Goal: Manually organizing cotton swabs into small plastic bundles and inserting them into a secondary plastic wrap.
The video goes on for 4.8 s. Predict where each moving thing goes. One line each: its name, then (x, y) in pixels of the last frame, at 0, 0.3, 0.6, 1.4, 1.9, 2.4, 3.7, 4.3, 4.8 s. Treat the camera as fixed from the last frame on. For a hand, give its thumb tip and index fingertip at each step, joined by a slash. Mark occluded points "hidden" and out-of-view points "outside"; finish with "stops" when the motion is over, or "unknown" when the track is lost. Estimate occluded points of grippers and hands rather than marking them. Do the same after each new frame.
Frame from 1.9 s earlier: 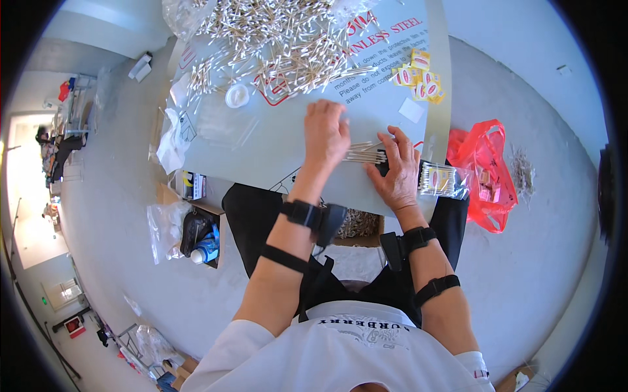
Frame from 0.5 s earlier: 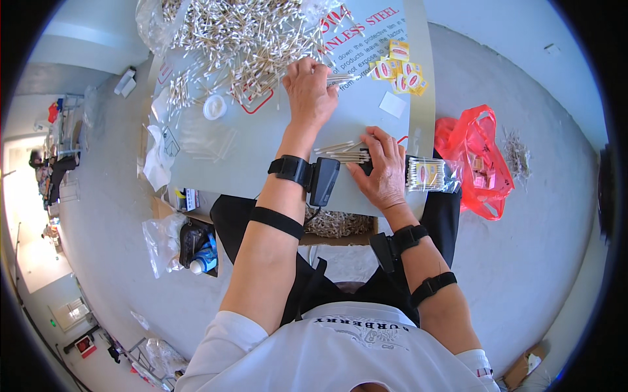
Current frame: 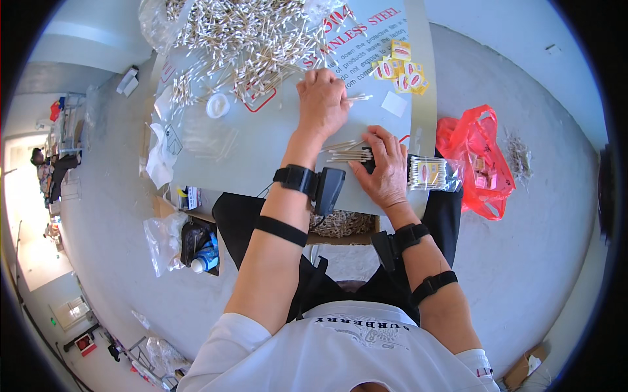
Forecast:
bunch of cotton swabs: (348, 152) (348, 152) (348, 152) (348, 152) (361, 140) (366, 149) (361, 156) (372, 158) (375, 158)
left hand: (344, 103)/(341, 98) (325, 115)/(318, 111) (312, 99)/(303, 99) (325, 108)/(330, 108) (362, 152)/(352, 120) (365, 156)/(348, 120) (363, 171)/(342, 129) (352, 141)/(343, 115) (386, 186)/(371, 142)
right hand: (355, 164)/(366, 136) (356, 164)/(367, 136) (357, 163)/(368, 135) (357, 162)/(367, 137) (384, 149)/(384, 131) (394, 140)/(389, 122) (395, 138)/(384, 122) (398, 141)/(393, 124) (416, 149)/(408, 132)

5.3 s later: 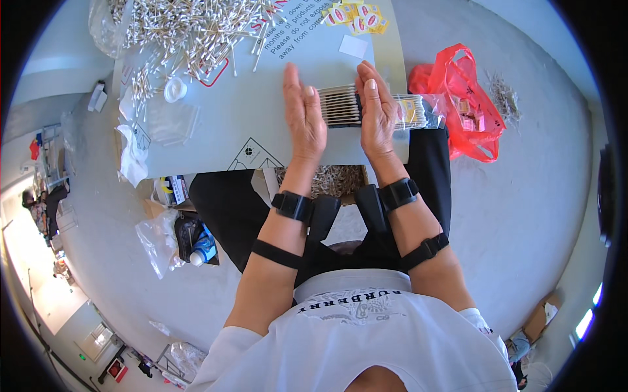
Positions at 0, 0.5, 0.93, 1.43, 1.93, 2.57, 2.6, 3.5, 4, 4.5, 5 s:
bunch of cotton swabs: (339, 105) (341, 111) (346, 110) (348, 109) (370, 109) (371, 111) (374, 111) (393, 109) hidden hidden hidden
clear swab packet with yellow label: (416, 112) (416, 112) (416, 112) (399, 113) (397, 112) (406, 112) (407, 112) (406, 111) (410, 113) stops
left hand: (319, 89)/(298, 66) (287, 90)/(287, 71) (357, 137)/(337, 90) (356, 135)/(339, 92) (378, 132)/(362, 90) (365, 103)/(346, 72) (364, 100)/(347, 70) (383, 82)/(382, 64) (277, 90)/(278, 86) (273, 60)/(254, 56) (240, 69)/(237, 63)
right hand: (370, 80)/(360, 66) (372, 88)/(368, 74) (369, 134)/(367, 94) (387, 115)/(398, 79) (391, 127)/(403, 92) (428, 99)/(432, 82) (430, 95)/(427, 82) (414, 92)/(401, 98) (437, 103)/(438, 93) (338, 127)/(335, 123) (340, 102)/(341, 100)

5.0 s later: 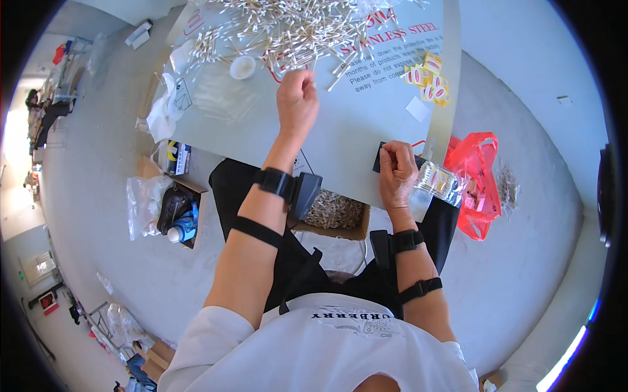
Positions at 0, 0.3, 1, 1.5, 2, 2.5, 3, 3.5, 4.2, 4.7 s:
left hand: (310, 80)/(311, 73) (294, 100)/(296, 91) (337, 204)/(342, 206) (332, 41)/(342, 42) (363, 189)/(366, 193) (380, 118)/(386, 119) (335, 80)/(332, 74) (335, 56)/(333, 55) (318, 78)/(309, 77) (345, 95)/(337, 92)
right hand: (384, 150)/(387, 148) (383, 150)/(384, 149) (391, 146)/(392, 147) (386, 148)/(387, 148) (408, 146)/(399, 147) (406, 142)/(396, 146) (383, 143)/(387, 147) (383, 145)/(387, 148) (370, 150)/(379, 143) (372, 150)/(380, 143)

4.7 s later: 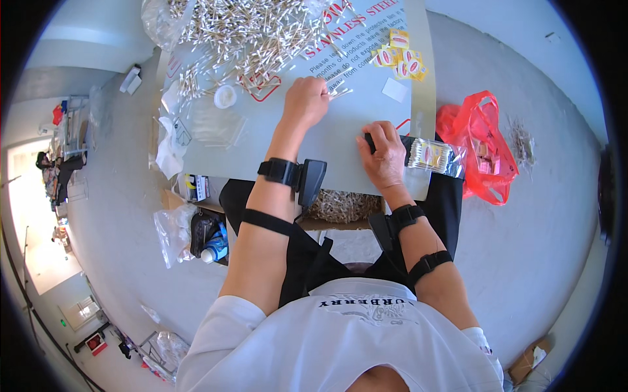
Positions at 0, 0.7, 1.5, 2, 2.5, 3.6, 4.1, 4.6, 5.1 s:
bunch of cotton swabs: (337, 93) (334, 114) (334, 117) (337, 118) (337, 118) (340, 138) stops
left hand: (324, 94)/(317, 93) (341, 143)/(328, 112) (332, 138)/(327, 124) (337, 131)/(329, 116) (337, 129)/(328, 114) (284, 73)/(285, 70) (320, 92)/(327, 87) (310, 93)/(319, 87) (327, 79)/(329, 76)

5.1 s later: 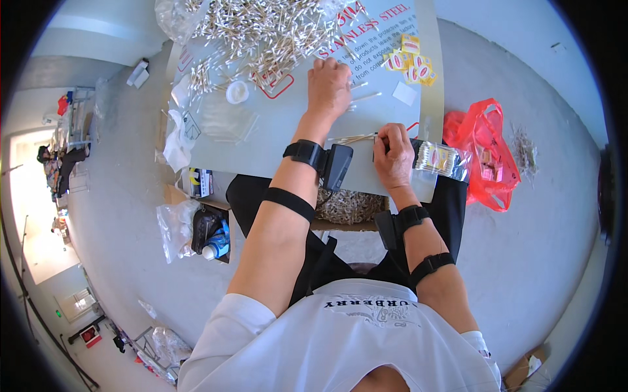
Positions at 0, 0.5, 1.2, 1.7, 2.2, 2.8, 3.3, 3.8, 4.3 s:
left hand: (344, 80)/(345, 78) (327, 117)/(335, 105) (354, 117)/(358, 111) (321, 101)/(318, 93) (286, 81)/(284, 79) (325, 76)/(321, 76) (319, 58)/(315, 59) (322, 68)/(317, 67) (344, 103)/(340, 100)

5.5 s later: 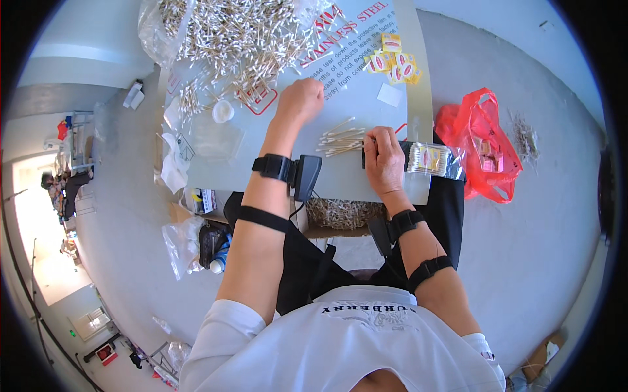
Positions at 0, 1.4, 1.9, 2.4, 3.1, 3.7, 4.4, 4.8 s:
bunch of cotton swabs: (342, 142) (351, 146) (365, 152) (357, 144) (366, 145) (369, 145) (364, 149) (371, 152)
left hand: (317, 97)/(319, 98) (327, 133)/(314, 110) (371, 177)/(357, 137) (319, 121)/(313, 100) (370, 168)/(351, 125) (380, 172)/(364, 129) (335, 120)/(333, 101) (335, 124)/(335, 106)
right hand: (367, 139)/(371, 138) (381, 124)/(376, 111) (397, 132)/(387, 117) (394, 131)/(389, 115) (397, 132)/(389, 116) (402, 133)/(393, 118) (388, 126)/(382, 111) (403, 128)/(397, 113)

